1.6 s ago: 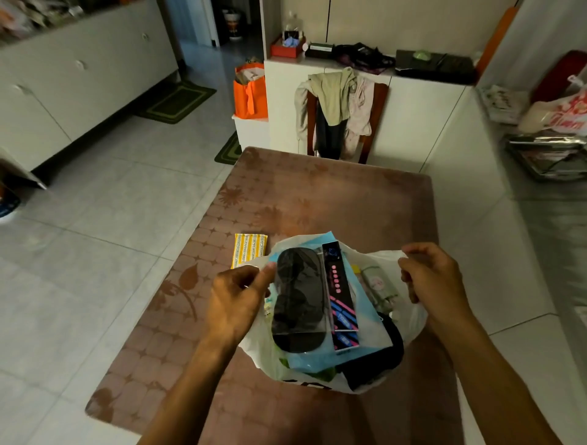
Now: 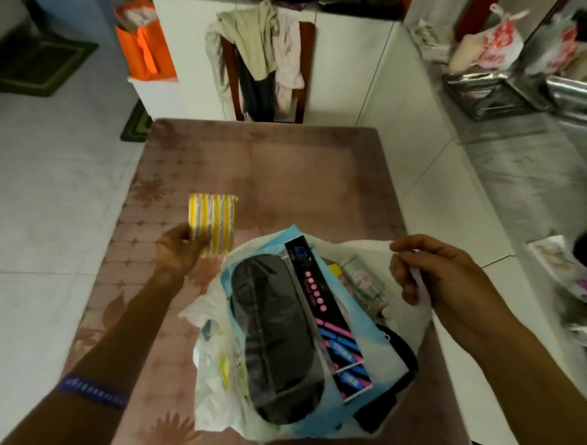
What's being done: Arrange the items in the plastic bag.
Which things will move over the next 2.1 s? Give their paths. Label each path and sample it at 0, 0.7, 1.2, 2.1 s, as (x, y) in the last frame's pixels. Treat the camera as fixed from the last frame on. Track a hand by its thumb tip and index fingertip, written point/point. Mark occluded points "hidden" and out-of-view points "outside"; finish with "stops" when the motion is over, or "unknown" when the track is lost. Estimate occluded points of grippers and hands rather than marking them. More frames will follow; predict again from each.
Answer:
white plastic bag with items: (307, 339) (319, 344) (330, 351) (296, 234)
yellow and white striped packet: (212, 223) (367, 256) (351, 256) (336, 170)
left hand: (220, 228)/(211, 228) (346, 264)/(346, 238) (281, 329)/(275, 365) (224, 158)/(231, 170)
right hand: (402, 257)/(389, 253) (408, 246)/(400, 238) (391, 254)/(386, 248) (364, 175)/(363, 160)

